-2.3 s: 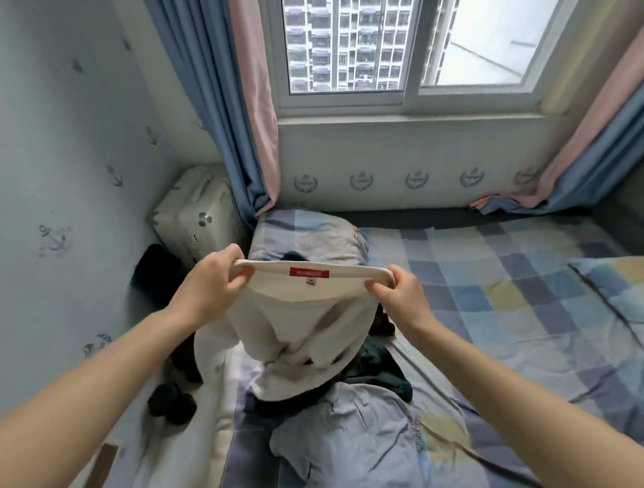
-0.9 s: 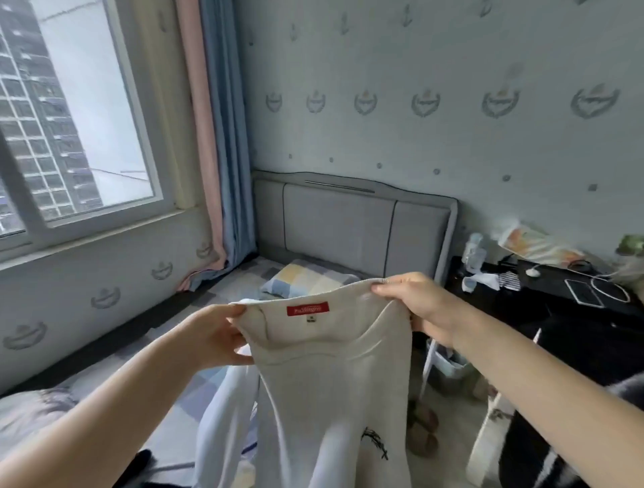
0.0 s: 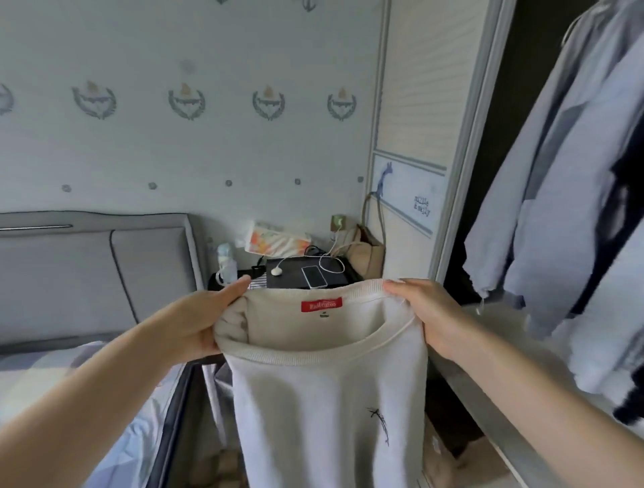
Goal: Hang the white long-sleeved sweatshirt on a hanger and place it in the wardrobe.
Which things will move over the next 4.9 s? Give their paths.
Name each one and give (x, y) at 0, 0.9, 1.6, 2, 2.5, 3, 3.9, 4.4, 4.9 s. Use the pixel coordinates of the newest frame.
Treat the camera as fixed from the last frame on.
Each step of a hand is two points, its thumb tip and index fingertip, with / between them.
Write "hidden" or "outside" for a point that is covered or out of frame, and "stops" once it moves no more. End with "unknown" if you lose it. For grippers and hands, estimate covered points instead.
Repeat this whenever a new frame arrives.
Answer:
white long-sleeved sweatshirt: (327, 402) (436, 212) (460, 140) (455, 134) (448, 128) (447, 131) (416, 215) (396, 240) (419, 234)
white wire hanger: hidden (560, 12) (560, 12) (584, 2) (588, 6) outside (493, 97) (480, 154) (496, 162)
left hand: (254, 281)/(261, 305) (408, 116)/(405, 123) (476, 77)/(471, 95) (470, 77)/(458, 95) (462, 84)/(446, 97) (459, 87)/(442, 98) (446, 147)/(442, 155) (428, 163)/(430, 166) (467, 152)/(473, 158)
right hand: (382, 287)/(375, 296) (502, 123)/(492, 138) (528, 35)/(529, 30) (567, 24)/outside (583, 31)/(588, 29) outside (538, 106)/(526, 104) (562, 170)/(535, 173) (583, 184)/(553, 184)

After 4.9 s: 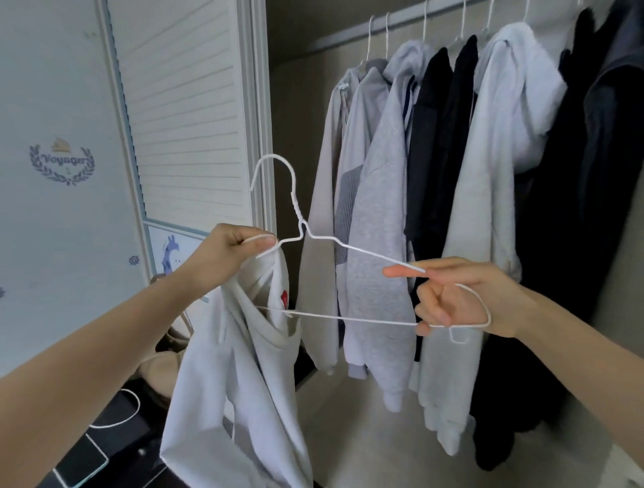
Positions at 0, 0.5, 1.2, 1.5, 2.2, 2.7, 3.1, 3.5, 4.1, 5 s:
white long-sleeved sweatshirt: (240, 387) (321, 325) (340, 330) (331, 313) (310, 302) (302, 322) (322, 325) (341, 314) (334, 290) (347, 210)
white wire hanger: (327, 272) (420, 217) (369, 231) (375, 218) (335, 182) (302, 209) (333, 209) (342, 179) (342, 146) (317, 48)
left hand: (272, 239)/(281, 246) (332, 163)/(338, 173) (356, 185)/(365, 192) (351, 186)/(350, 194) (310, 162)/(313, 182) (287, 198)/(283, 216) (319, 210)/(308, 222) (268, 205)/(257, 229) (258, 156)/(251, 189) (295, 150)/(288, 130)
right hand: (420, 276)/(384, 274) (550, 237)/(488, 234) (446, 254)/(419, 253) (467, 254)/(432, 241) (394, 323)/(397, 332) (424, 295)/(425, 299) (423, 219)/(414, 228) (468, 219)/(471, 230) (438, 188)/(439, 170) (385, 30)/(371, 56)

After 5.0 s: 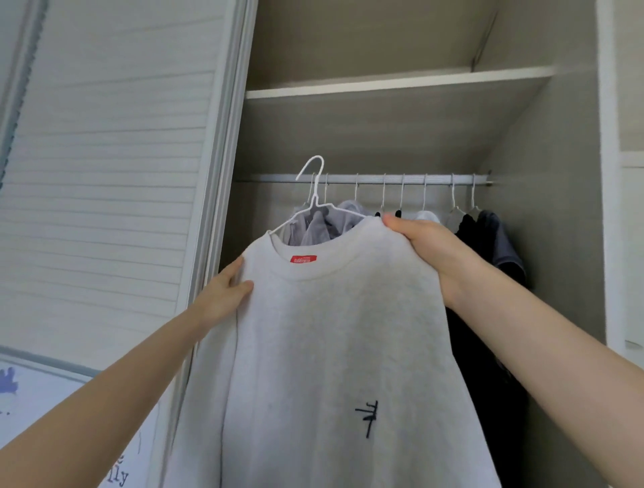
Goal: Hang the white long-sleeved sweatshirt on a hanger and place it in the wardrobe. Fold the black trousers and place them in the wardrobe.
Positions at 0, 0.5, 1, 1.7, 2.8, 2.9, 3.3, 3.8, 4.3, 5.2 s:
white long-sleeved sweatshirt: (332, 367) (238, 330) (240, 315) (257, 287) (253, 332) (252, 338) (239, 365) outside stops
white wire hanger: (316, 211) (271, 181) (289, 198) (281, 197) (274, 214) (274, 214) (274, 214) hidden hidden hidden
left hand: (251, 280)/(242, 257) (245, 256)/(264, 266) (252, 304)/(247, 259) (249, 291)/(251, 276) (259, 313)/(262, 273) (256, 316)/(258, 281) (231, 391)/(236, 354) outside outside unknown
right hand: (381, 216)/(369, 232) (276, 187)/(268, 201) (256, 201)/(247, 203) (264, 211)/(271, 209) (274, 246)/(281, 240) (267, 248)/(275, 237) (248, 312)/(260, 279) outside outside outside

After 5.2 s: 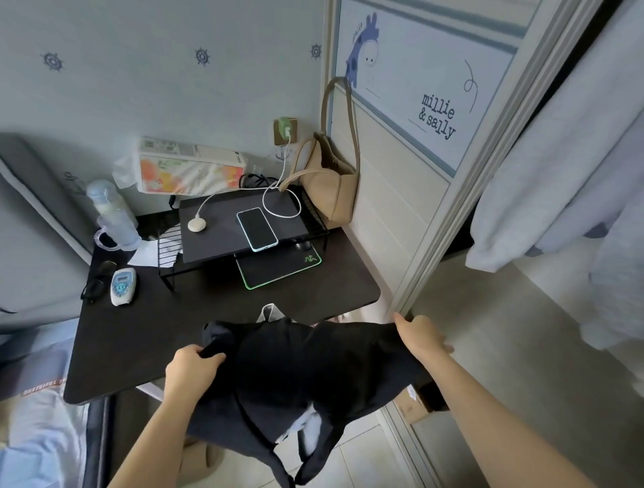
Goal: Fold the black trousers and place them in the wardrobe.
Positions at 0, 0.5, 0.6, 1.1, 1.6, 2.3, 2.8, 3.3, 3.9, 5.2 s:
black trousers: (302, 372) (281, 362) (280, 369) (269, 388) (247, 409) outside hidden hidden hidden outside
left hand: (221, 354)/(208, 361) (193, 347)/(194, 362) (191, 360)/(194, 374) (177, 380)/(195, 378) (146, 414)/(166, 389) unknown
right hand: (398, 314)/(412, 328) (369, 338)/(362, 334) (371, 353)/(367, 357) (370, 340)/(367, 347) (361, 327)/(339, 332) outside unknown

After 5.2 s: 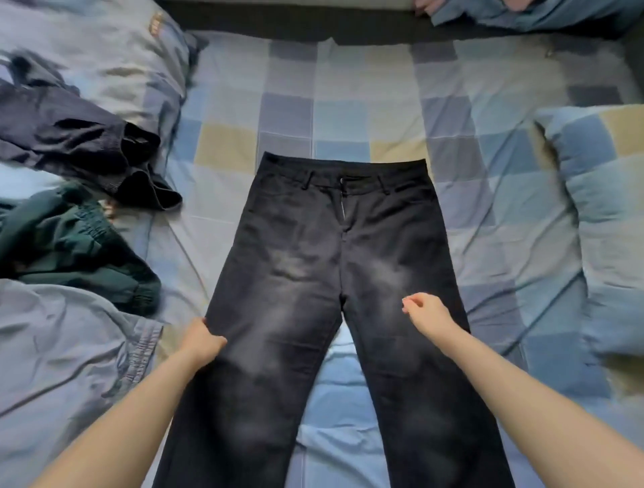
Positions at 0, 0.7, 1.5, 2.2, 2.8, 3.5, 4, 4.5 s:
black trousers: (340, 297) (335, 310) (335, 325) (356, 324) (343, 319) (263, 331) (262, 327) (267, 315)
left hand: (220, 346)/(214, 333) (191, 422)/(190, 419) (275, 471)/(283, 423) (467, 425)/(456, 427) (426, 439)/(426, 444) (169, 457)/(165, 460) (183, 427)/(188, 423) (194, 371)/(193, 365)
right hand: (407, 303)/(402, 310) (301, 371)/(302, 374) (439, 423)/(441, 415) outside/(448, 453) (415, 286)/(422, 282) (245, 287)/(242, 263) (243, 257)/(226, 246) (291, 207)/(311, 186)

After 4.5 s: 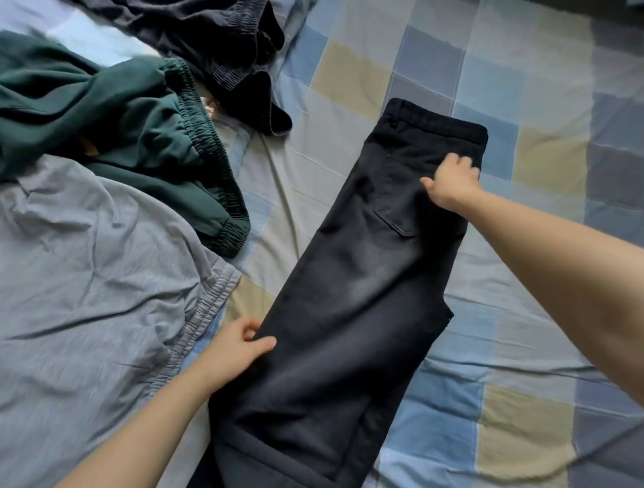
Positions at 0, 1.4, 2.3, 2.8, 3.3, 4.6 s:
black trousers: (352, 297) (359, 325) (331, 402) (332, 404) (335, 393) (315, 460)
left hand: (272, 343)/(270, 335) (239, 404)/(243, 402) (220, 484)/outside outside outside outside
right hand: (425, 178)/(457, 159) (409, 349)/(415, 363) outside outside outside outside

